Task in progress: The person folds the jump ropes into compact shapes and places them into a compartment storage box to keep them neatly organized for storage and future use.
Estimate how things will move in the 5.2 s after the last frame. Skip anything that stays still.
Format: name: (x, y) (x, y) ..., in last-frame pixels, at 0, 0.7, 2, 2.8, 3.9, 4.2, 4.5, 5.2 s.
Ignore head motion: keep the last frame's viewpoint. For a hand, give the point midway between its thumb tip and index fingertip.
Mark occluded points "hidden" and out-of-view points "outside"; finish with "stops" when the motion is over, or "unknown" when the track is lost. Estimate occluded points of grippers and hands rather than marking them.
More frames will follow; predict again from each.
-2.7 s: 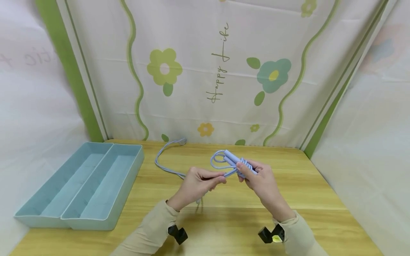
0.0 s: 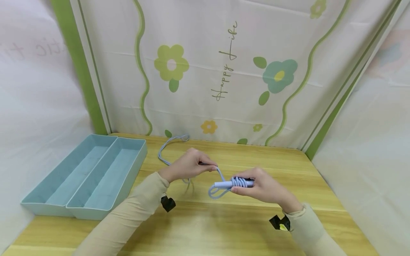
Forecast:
light blue jump rope: (234, 183) (231, 174) (242, 160) (244, 159) (238, 175) (237, 181) (235, 187) (235, 187)
left hand: (217, 172) (229, 170) (235, 164) (239, 167) (219, 176) (220, 179) (223, 184) (230, 182)
right hand: (234, 192) (225, 178) (237, 162) (240, 162) (236, 183) (233, 189) (232, 196) (227, 192)

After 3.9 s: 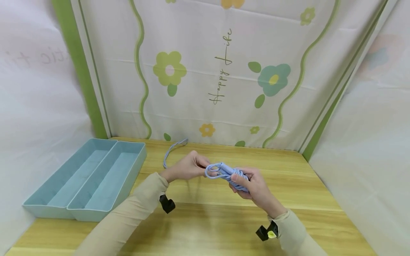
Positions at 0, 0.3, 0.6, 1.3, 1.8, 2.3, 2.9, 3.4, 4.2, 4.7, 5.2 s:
light blue jump rope: (233, 174) (233, 180) (231, 186) (231, 186) (232, 180) (236, 172) (236, 166) (235, 165) (235, 166) stops
left hand: (215, 176) (216, 178) (219, 184) (226, 182) (228, 175) (230, 169) (231, 167) (226, 169) (226, 170) stops
right hand: (231, 182) (229, 188) (227, 195) (224, 191) (224, 180) (228, 171) (231, 165) (231, 167) stops

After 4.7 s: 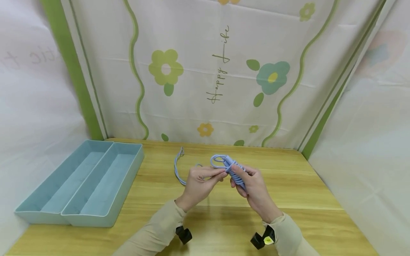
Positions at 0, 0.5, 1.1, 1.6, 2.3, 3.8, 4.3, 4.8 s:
light blue jump rope: (235, 171) (235, 171) (239, 172) (241, 173) (230, 186) (228, 181) (232, 167) (234, 164)
left hand: (225, 175) (226, 175) (224, 175) (218, 175) (216, 178) (223, 178) (225, 171) (224, 169)
right hand: (231, 170) (233, 169) (237, 167) (239, 170) (225, 190) (218, 179) (227, 164) (231, 161)

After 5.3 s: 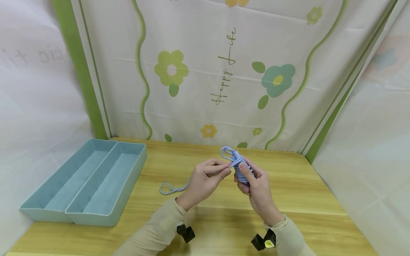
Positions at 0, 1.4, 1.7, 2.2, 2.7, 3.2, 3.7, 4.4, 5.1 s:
light blue jump rope: (241, 166) (245, 171) (247, 170) (248, 172) (237, 188) (232, 200) (228, 188) (232, 178) (241, 168)
left hand: (231, 170) (229, 177) (230, 178) (230, 184) (222, 192) (221, 194) (221, 181) (228, 175) (227, 175)
right hand: (239, 163) (244, 167) (247, 166) (248, 168) (233, 185) (226, 204) (223, 187) (225, 172) (237, 164)

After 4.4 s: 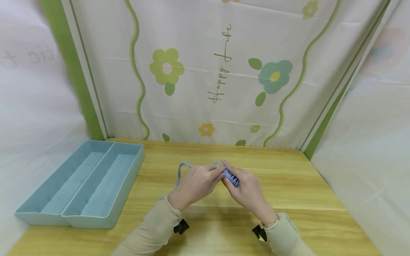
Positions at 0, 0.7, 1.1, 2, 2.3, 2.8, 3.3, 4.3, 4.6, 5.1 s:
light blue jump rope: (230, 176) (238, 166) (236, 169) (237, 169) (247, 166) (242, 172) (242, 179) (228, 189) (225, 189) (226, 183)
left hand: (225, 174) (225, 174) (227, 174) (228, 178) (234, 176) (226, 176) (222, 183) (215, 182) (214, 181) (223, 179)
right hand: (223, 171) (234, 163) (235, 160) (231, 165) (242, 162) (239, 167) (240, 175) (220, 195) (218, 193) (220, 187)

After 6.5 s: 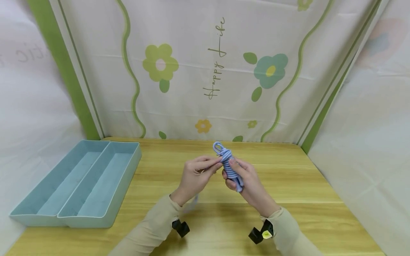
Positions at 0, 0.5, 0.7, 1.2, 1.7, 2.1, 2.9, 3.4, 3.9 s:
light blue jump rope: (231, 167) (231, 166) (233, 164) (234, 166) (234, 166) (235, 166) (233, 168) (223, 180) (218, 184)
left hand: (221, 164) (220, 165) (221, 165) (223, 169) (224, 173) (222, 174) (215, 180) (212, 179) (207, 174)
right hand: (226, 162) (227, 162) (229, 160) (229, 161) (229, 163) (228, 166) (225, 171) (216, 186) (215, 191)

